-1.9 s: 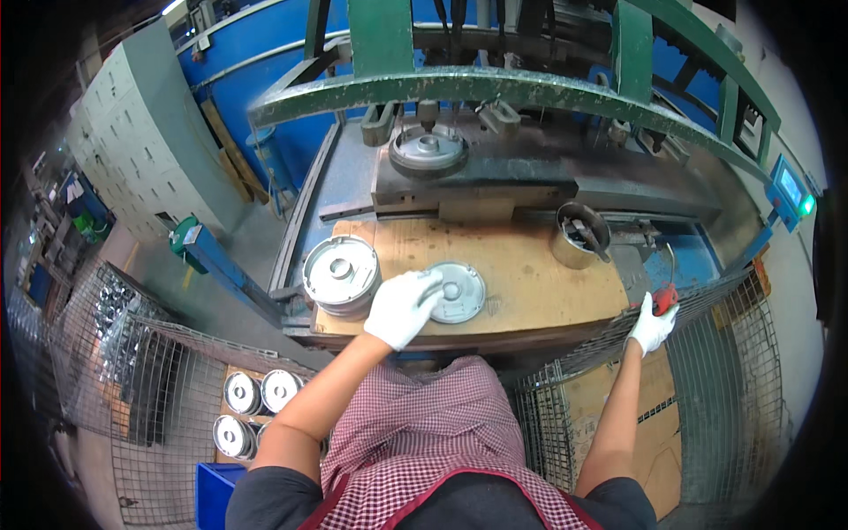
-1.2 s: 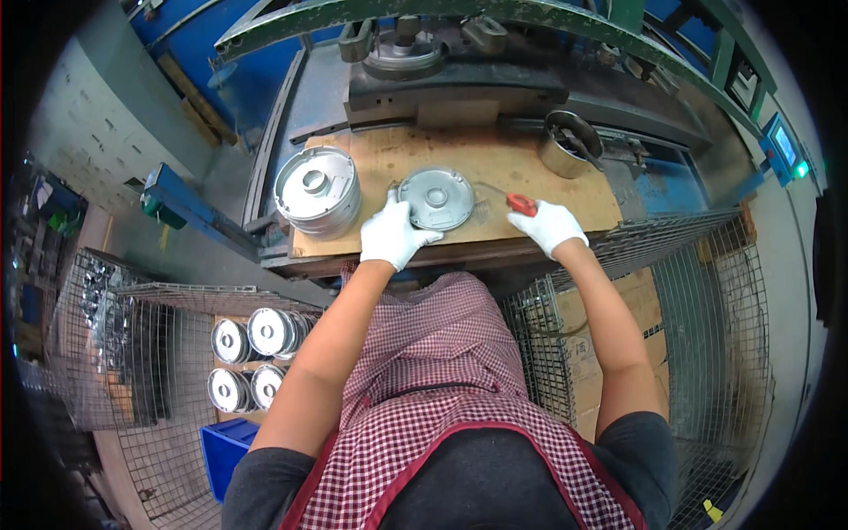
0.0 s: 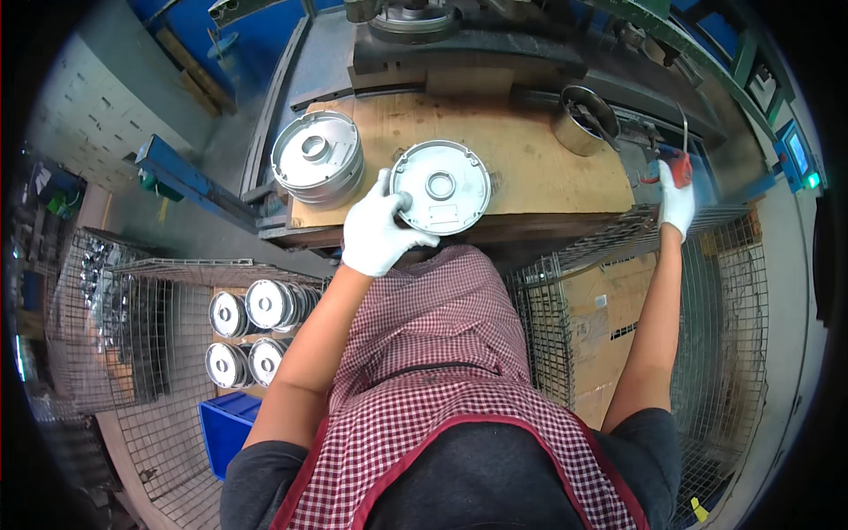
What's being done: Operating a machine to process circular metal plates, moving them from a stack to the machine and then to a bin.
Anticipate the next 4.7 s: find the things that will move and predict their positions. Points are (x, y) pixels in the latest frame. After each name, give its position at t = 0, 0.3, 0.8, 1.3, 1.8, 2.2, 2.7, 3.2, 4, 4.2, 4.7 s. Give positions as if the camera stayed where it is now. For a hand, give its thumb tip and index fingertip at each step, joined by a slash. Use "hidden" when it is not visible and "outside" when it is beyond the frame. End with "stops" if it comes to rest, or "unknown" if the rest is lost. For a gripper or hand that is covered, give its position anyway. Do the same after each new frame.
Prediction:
round silver metal plate: (441, 187) (414, 213) (315, 282) (252, 446) stops
red air blow gun: (681, 170) (673, 202) stops
dark-handled brush: (595, 126) (595, 126) (595, 126) (595, 126) (595, 126) (595, 126) (595, 126) (603, 108) (584, 51) (517, 3) (605, 47)
left hand: (429, 246)/(406, 207) (411, 289)/(375, 234) (335, 333)/(298, 305) (260, 441)/(268, 443) (330, 295)/(327, 286) (298, 95)/(294, 86) (321, 98)/(306, 118) (323, 101)/(309, 117) (320, 102)/(305, 121) stops
right hand: (661, 163)/(675, 161) (661, 199)/(681, 213) (625, 177)/(635, 184) (649, 169)/(661, 176) (644, 167)/(654, 175) (638, 178)/(646, 191) (613, 146)/(637, 143) (604, 105)/(613, 108) (596, 76)/(599, 72) (523, 8)/(527, 13) (623, 53)/(630, 63)

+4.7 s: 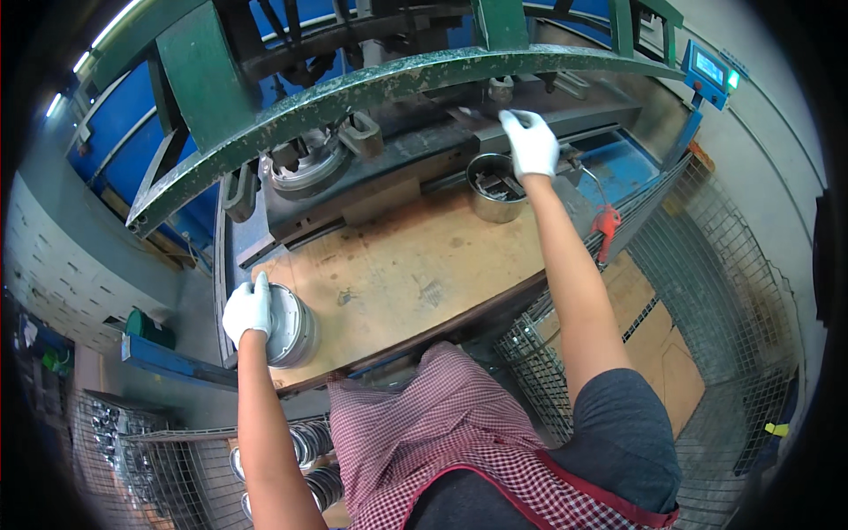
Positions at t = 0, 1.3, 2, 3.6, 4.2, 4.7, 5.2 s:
red air blow gun: (607, 221) (562, 288) (507, 391) hidden hidden (752, 391) (634, 194)
dark-handled brush: (482, 119) hidden hidden hidden hidden hidden (510, 181)
left hand: (261, 275)/(256, 294) (272, 266)/(266, 282) (266, 271)/(263, 278) (272, 261)/(267, 272) (271, 264)/(269, 278) (262, 289)/(262, 294) (261, 271)/(255, 287)
right hand: (502, 113)/(514, 115) (571, 298)/(561, 298) (535, 421)/(537, 390) unknown

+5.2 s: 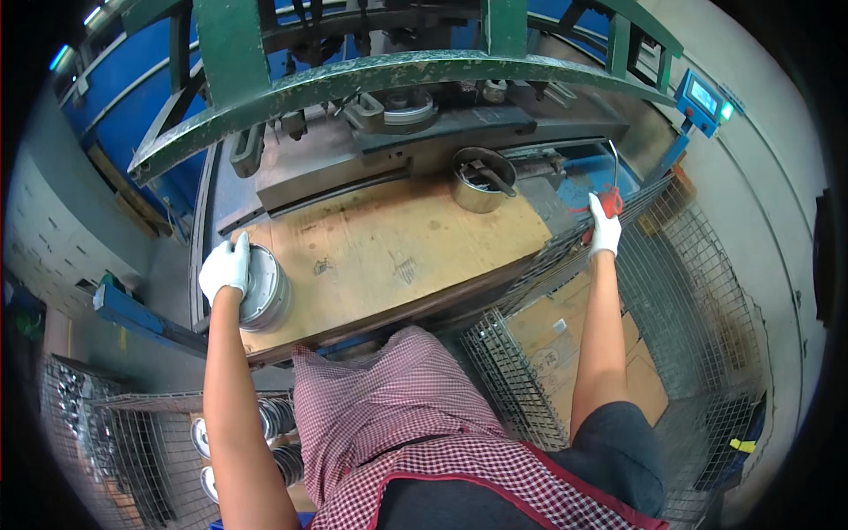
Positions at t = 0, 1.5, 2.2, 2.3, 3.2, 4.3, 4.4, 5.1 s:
red air blow gun: (610, 203) (584, 223) stops
dark-handled brush: (492, 178) (421, 108) (363, 113) (332, 130) (498, 173) (484, 185) stops
left hand: (243, 236)/(234, 252) (242, 242)/(234, 260) (246, 240)/(239, 260) (244, 241)/(238, 261) (241, 242)/(234, 259) (221, 242)/(221, 247) (222, 264)/(215, 266) (241, 249)/(236, 247)
right hand: (592, 196)/(592, 195) (427, 117)/(435, 115) (367, 123)/(382, 126) (339, 134)/(352, 139) (515, 170)/(521, 165) (530, 206)/(537, 208) (533, 207)/(540, 208) (537, 201)/(544, 198)

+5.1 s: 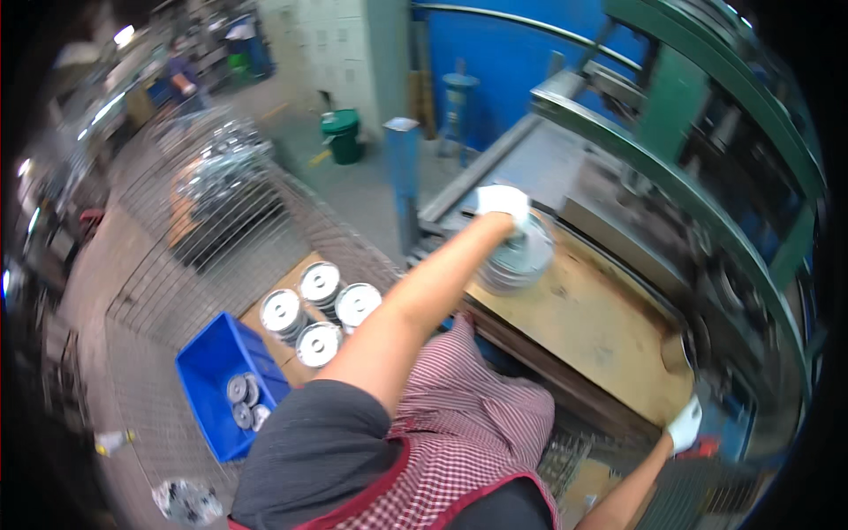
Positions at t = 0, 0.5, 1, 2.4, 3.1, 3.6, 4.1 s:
red air blow gun: (706, 447) (706, 447) (706, 447) (744, 335) (732, 295) (740, 375) (702, 454)
left hand: (535, 220)/(529, 214) (559, 215)/(538, 221) (539, 205)/(524, 206) (542, 212)/(529, 216) stops
right hand: (700, 409)/(703, 411) (702, 395)/(700, 397) (692, 410)/(691, 415) (732, 340)/(734, 354) (718, 296)/(722, 308) (724, 374)/(725, 387) (699, 404)/(705, 404)

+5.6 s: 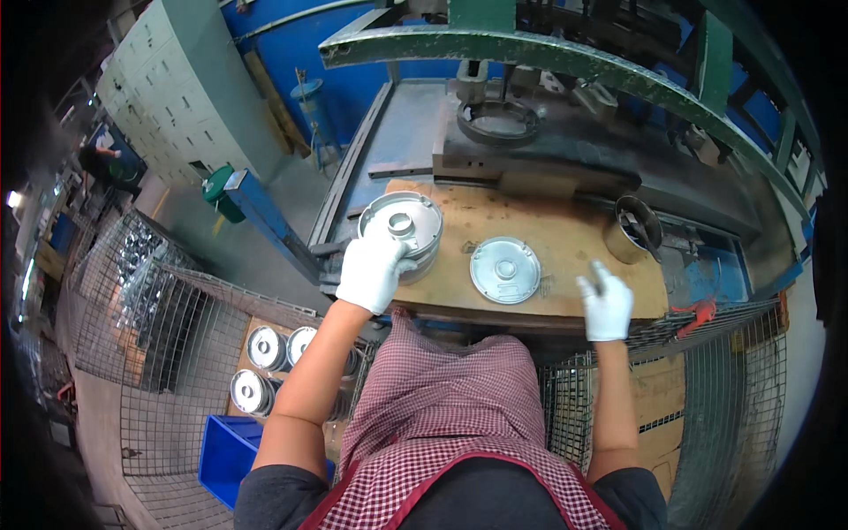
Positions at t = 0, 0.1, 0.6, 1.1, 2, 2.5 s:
round silver metal plate: (400, 225) (414, 216) (504, 157) (501, 120) stops
red air blow gun: (704, 311) (704, 311) (704, 311) (704, 311) (701, 317) (589, 290)
left hand: (412, 267)/(407, 252) (425, 252)/(419, 237) (505, 181)/(492, 171) (496, 132)/(493, 125) (495, 262)/(494, 241) (494, 307)/(472, 283)
right hand: (582, 284)/(597, 267) (631, 275)/(642, 267) (663, 282)/(665, 293) (665, 282)/(664, 295) (690, 309)/(698, 322) (579, 301)/(592, 296)

